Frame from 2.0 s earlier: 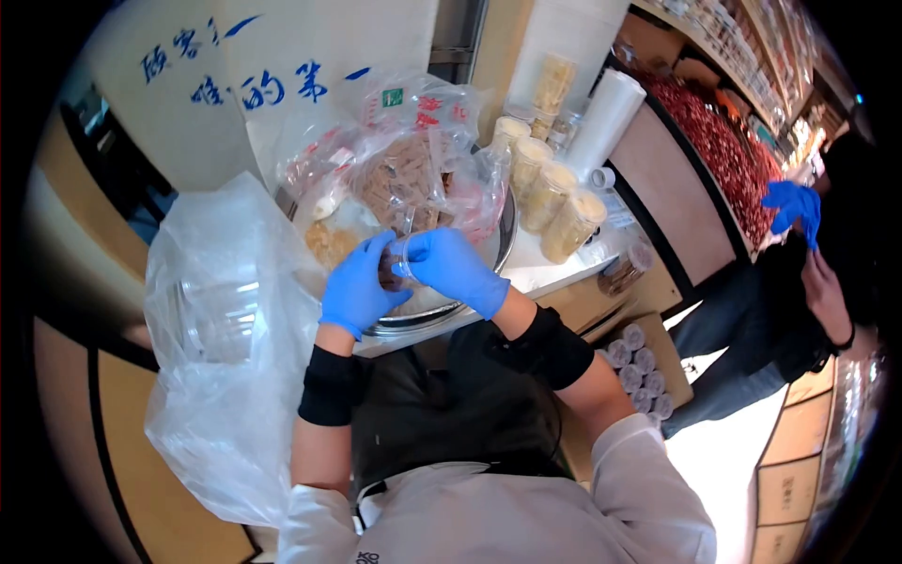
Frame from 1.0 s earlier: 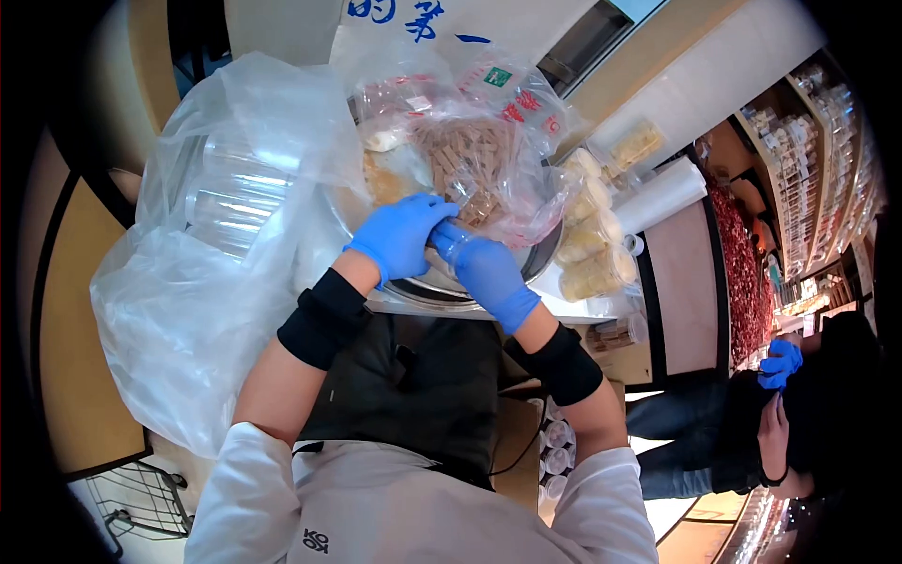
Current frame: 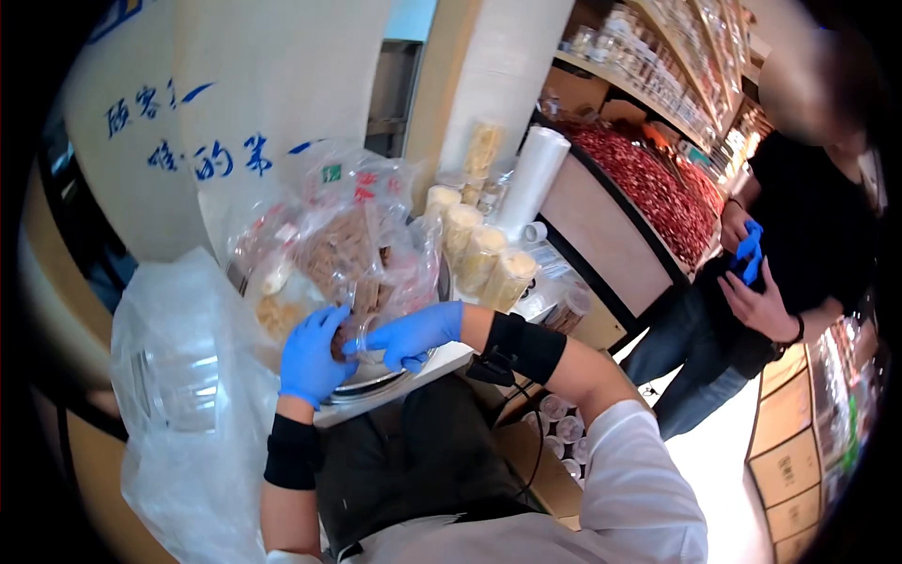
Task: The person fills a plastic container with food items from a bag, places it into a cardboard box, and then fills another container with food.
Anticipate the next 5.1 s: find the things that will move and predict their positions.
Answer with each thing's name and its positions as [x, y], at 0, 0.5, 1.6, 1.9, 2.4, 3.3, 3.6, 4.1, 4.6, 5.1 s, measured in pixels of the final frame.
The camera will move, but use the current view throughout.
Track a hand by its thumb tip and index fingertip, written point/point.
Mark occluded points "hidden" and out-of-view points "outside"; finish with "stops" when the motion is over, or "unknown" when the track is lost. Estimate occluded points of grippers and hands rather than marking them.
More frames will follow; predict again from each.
clear plastic jar: [352, 340] [349, 340] [357, 327] [348, 331] [348, 334] [334, 313] [325, 312] [339, 309] stops
brown snack stick: hidden hidden hidden hidden hidden hidden hidden hidden [393, 302] [389, 336]
left hand: [352, 356]/[346, 308] [354, 355]/[344, 306] [351, 350]/[330, 301] [351, 350]/[331, 302] [352, 352]/[333, 303] [351, 340]/[309, 288] [340, 328]/[289, 285] [425, 470]/[411, 450] [393, 514]/[364, 498] [335, 381]/[321, 381]
right hand: [394, 365]/[350, 350] [371, 359]/[336, 349] [399, 249]/[396, 244] [383, 269]/[383, 264] [358, 267]/[363, 253] [352, 267]/[351, 241] [356, 262]/[357, 250] [371, 264]/[371, 262] [395, 302]/[392, 290] [394, 325]/[392, 323]

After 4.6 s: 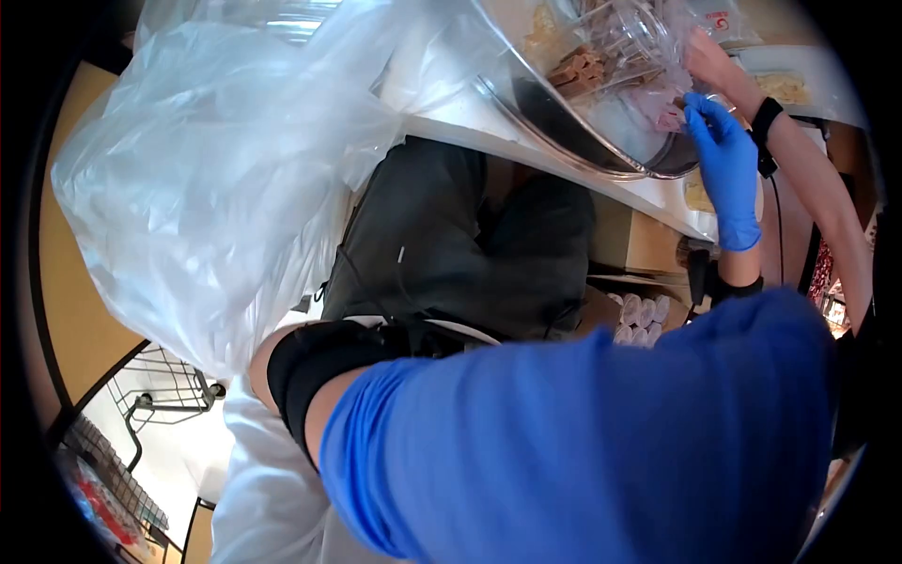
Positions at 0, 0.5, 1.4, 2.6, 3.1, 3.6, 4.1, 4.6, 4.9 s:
clear plastic jar: [613, 49] [613, 49] [607, 57] [608, 73] [605, 57] [610, 71] [606, 75] stops
brown snack stick: [679, 103] [650, 125] [695, 86] hidden hidden hidden hidden hidden hidden
left hand: [701, 461]/[740, 442] [674, 135]/[667, 114] [628, 97]/[658, 26] [621, 106]/[670, 63] [631, 83]/[662, 17] [634, 107]/[670, 34] [622, 112]/[674, 52] [614, 108]/[669, 55] [619, 114]/[670, 51]
right hand: [688, 107]/[686, 92] [671, 124]/[660, 117] [700, 121]/[698, 92] [623, 124]/[608, 113] [703, 86]/[700, 74] [724, 50]/[718, 49] [635, 118]/[612, 110] [624, 120]/[597, 108] [629, 114]/[596, 92]

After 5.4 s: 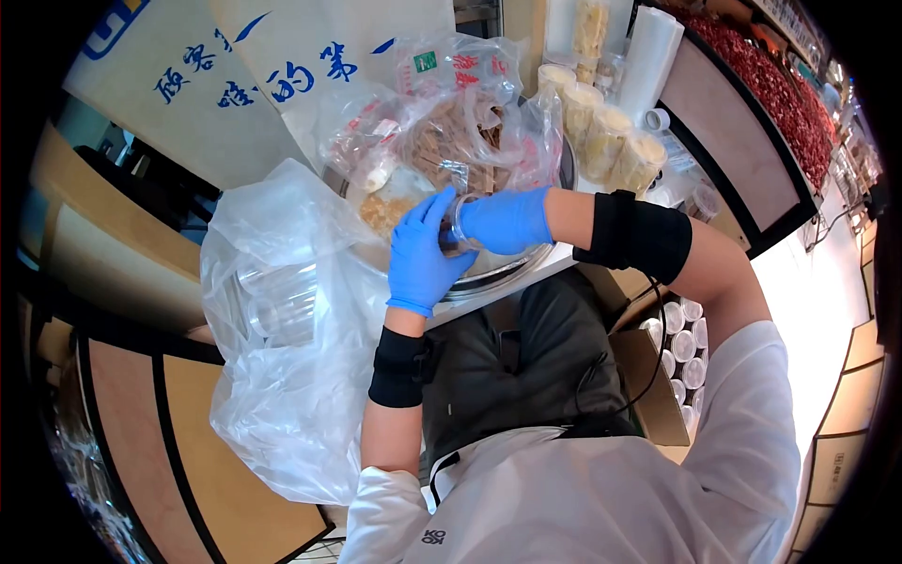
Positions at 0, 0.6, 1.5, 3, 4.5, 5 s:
clear plastic jar: [459, 223] [458, 229] [460, 230] [443, 204] [449, 213] [450, 214]
left hand: [472, 247]/[454, 188] [468, 248]/[455, 195] [468, 250]/[457, 197] [453, 222]/[403, 184] [457, 230]/[418, 188] [455, 233]/[416, 187]
right hand: [480, 239]/[462, 240] [484, 242]/[465, 243] [474, 244]/[450, 245] [523, 132]/[513, 126] [482, 138]/[480, 125] [498, 142]/[489, 136]

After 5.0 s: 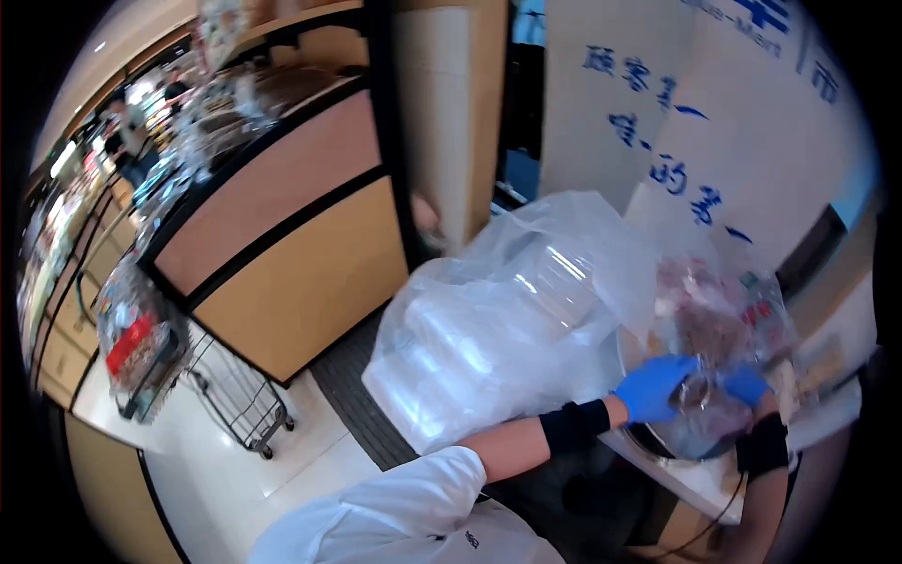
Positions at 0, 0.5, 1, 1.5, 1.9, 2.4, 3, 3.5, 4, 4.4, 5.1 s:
clear plastic jar: [692, 391] [689, 390] [688, 387] [685, 392] [676, 409] [677, 406] [681, 406] [681, 407] [692, 395] [691, 397] [682, 386]
brown snack stick: hidden hidden [748, 367] [699, 399] [673, 433] [669, 423] hidden hidden hidden hidden hidden
left hand: [682, 402]/[697, 357] [681, 405]/[696, 356] [678, 403]/[696, 355] [670, 409]/[696, 367] [662, 417]/[696, 383] [663, 413]/[695, 383] [664, 419]/[700, 381] [665, 418]/[699, 380] [682, 413]/[702, 364] [682, 412]/[706, 366] [682, 405]/[702, 360]
right hand: [724, 374]/[725, 365] [714, 377]/[714, 373] [745, 367]/[745, 361] [709, 418]/[706, 397] [681, 460]/[673, 427] [673, 452]/[669, 414] [693, 424]/[683, 384] [693, 418]/[684, 384] [760, 387]/[753, 380] [724, 382]/[721, 377] [714, 388]/[715, 387]

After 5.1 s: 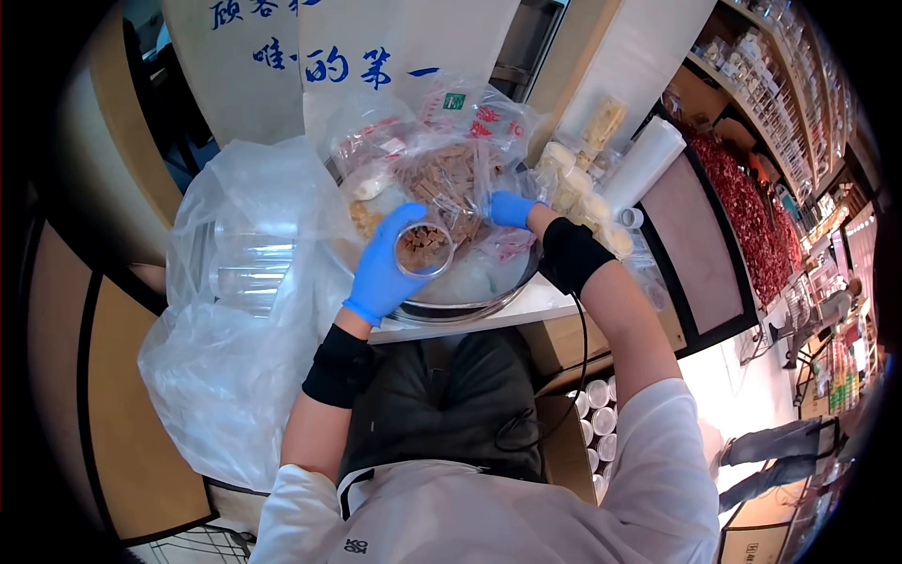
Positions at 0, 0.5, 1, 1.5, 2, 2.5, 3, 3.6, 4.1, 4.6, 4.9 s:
clear plastic jar: [421, 248] [417, 244] [417, 233] [431, 251] [432, 245] [440, 237] [436, 232] [435, 231] [442, 231] [448, 218] [453, 216]
left hand: [440, 262]/[423, 208] [432, 248]/[402, 201] [430, 248]/[403, 200] [424, 267]/[420, 220] [394, 213]/[397, 210] [391, 202]/[405, 210] [380, 211]/[387, 196] [379, 212]/[384, 199] [388, 211]/[389, 200] [399, 210]/[389, 187] [398, 215]/[390, 193]
right hand: [487, 213]/[489, 212] [499, 186]/[497, 180] [463, 244]/[448, 235] [452, 264]/[433, 252] [468, 268]/[441, 245] [470, 266]/[434, 237] [470, 268]/[433, 227] [460, 263]/[434, 224] [468, 261]/[443, 210] [471, 244]/[458, 204] [484, 240]/[472, 213]

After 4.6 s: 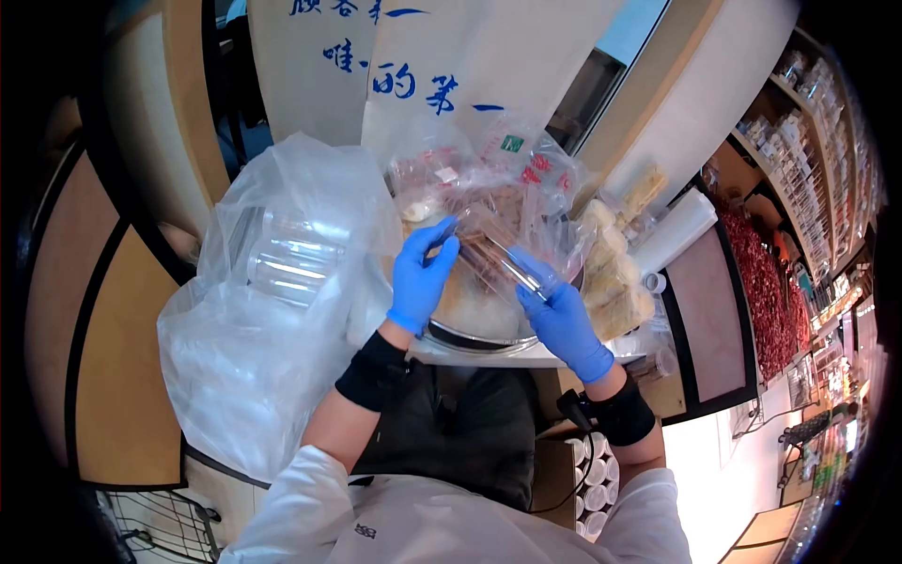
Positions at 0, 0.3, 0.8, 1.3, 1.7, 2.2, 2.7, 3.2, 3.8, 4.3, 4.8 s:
clear plastic jar: [500, 258] [505, 258] [501, 263] [503, 273] [507, 289] [506, 296] [489, 293] [487, 291] [487, 292] [500, 309] [487, 303]
left hand: [455, 241]/[450, 217] [454, 246]/[450, 223] [460, 250]/[457, 231] [463, 252]/[460, 238] [468, 257]/[472, 248] [470, 255]/[477, 235] [462, 249]/[468, 231] [461, 252]/[466, 238] [455, 245]/[461, 238] [467, 249]/[465, 261] [462, 242]/[479, 238]
right hand: [518, 286]/[513, 247] [529, 285]/[522, 258] [522, 281]/[519, 262] [528, 281]/[520, 266] [528, 307]/[519, 271] [522, 336]/[506, 295] [497, 338]/[484, 293] [500, 332]/[497, 286] [498, 334]/[487, 290] [521, 336]/[509, 318] [510, 346]/[497, 320]

